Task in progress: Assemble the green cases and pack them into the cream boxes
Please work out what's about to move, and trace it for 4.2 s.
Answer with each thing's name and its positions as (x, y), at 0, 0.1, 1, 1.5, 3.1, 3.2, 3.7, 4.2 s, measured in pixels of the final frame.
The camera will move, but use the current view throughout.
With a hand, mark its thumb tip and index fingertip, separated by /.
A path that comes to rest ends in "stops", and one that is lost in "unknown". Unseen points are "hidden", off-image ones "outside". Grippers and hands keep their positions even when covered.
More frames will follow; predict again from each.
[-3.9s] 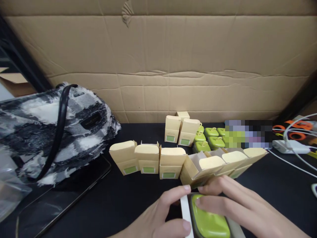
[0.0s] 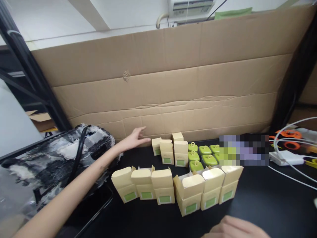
cream box: (125, 185) (125, 185) (123, 178) (128, 167) (143, 150) stops
cream box: (144, 184) (144, 184) (144, 184) (144, 184) (128, 171) (128, 168) (130, 165) (130, 165)
cream box: (163, 186) (163, 186) (163, 186) (163, 186) (143, 172) (143, 168) stops
cream box: (189, 194) (189, 194) (189, 194) (189, 194) (159, 184) (157, 179) stops
cream box: (212, 188) (212, 188) (212, 188) (212, 188) (179, 185) (175, 182) stops
cream box: (230, 183) (230, 183) (230, 183) (231, 182) (201, 185) (196, 186) (197, 224) (199, 226)
left hand: (148, 135)/(148, 129) (140, 134)/(137, 123) (125, 187)/(106, 163) (130, 178)/(124, 163) (143, 174)/(127, 165) (143, 172)/(129, 163) unknown

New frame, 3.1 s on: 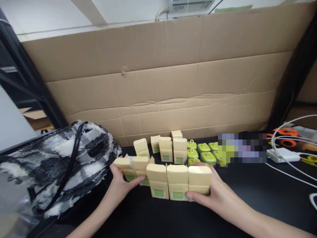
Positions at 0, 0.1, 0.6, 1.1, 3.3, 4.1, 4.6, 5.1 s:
cream box: (126, 169) (126, 165) (128, 162) stops
cream box: (158, 181) (156, 177) stops
cream box: (200, 182) (195, 183) (195, 221) (197, 222) (199, 224) (197, 226) (201, 226) (195, 221)
green case: (194, 162) (194, 162) (194, 162) (194, 162) (189, 218) hidden hidden hidden
right hand: (191, 192)/(190, 170) (189, 193)/(188, 166) (202, 220)/(187, 206) (199, 170)/(195, 153) (203, 231)/(191, 209) (207, 222)/(198, 225) unknown

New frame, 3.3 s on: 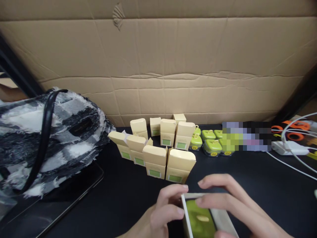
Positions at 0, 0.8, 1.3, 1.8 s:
left hand: outside/(179, 218) outside/(190, 213) outside/(183, 207) outside/(180, 205)
right hand: (219, 236)/(201, 206) (229, 231)/(207, 222) unknown

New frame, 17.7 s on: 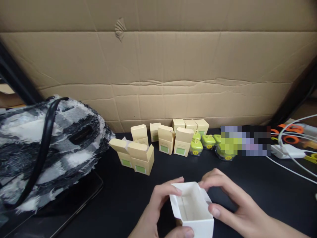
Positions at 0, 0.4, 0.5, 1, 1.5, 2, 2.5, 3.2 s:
cream box: (192, 210) (194, 208) (195, 209) (195, 210) (198, 213) (196, 220) (195, 219) (200, 215)
green case: (225, 151) (226, 151) (226, 150) (227, 154) (219, 154) (203, 205) (193, 212) (195, 211)
left hand: (189, 235)/(176, 197) (189, 233)/(176, 200) (189, 232)/(176, 201) (188, 235)/(176, 199) (192, 237)/(175, 203) outside/(174, 202) outside/(174, 205) (171, 207)/(174, 200)
right hand: (208, 204)/(202, 192) (215, 147)/(217, 137) (216, 145)/(219, 135) (218, 154)/(223, 146) (218, 162)/(219, 147) (205, 233)/(199, 190) (196, 229)/(185, 211) (210, 186)/(217, 194)

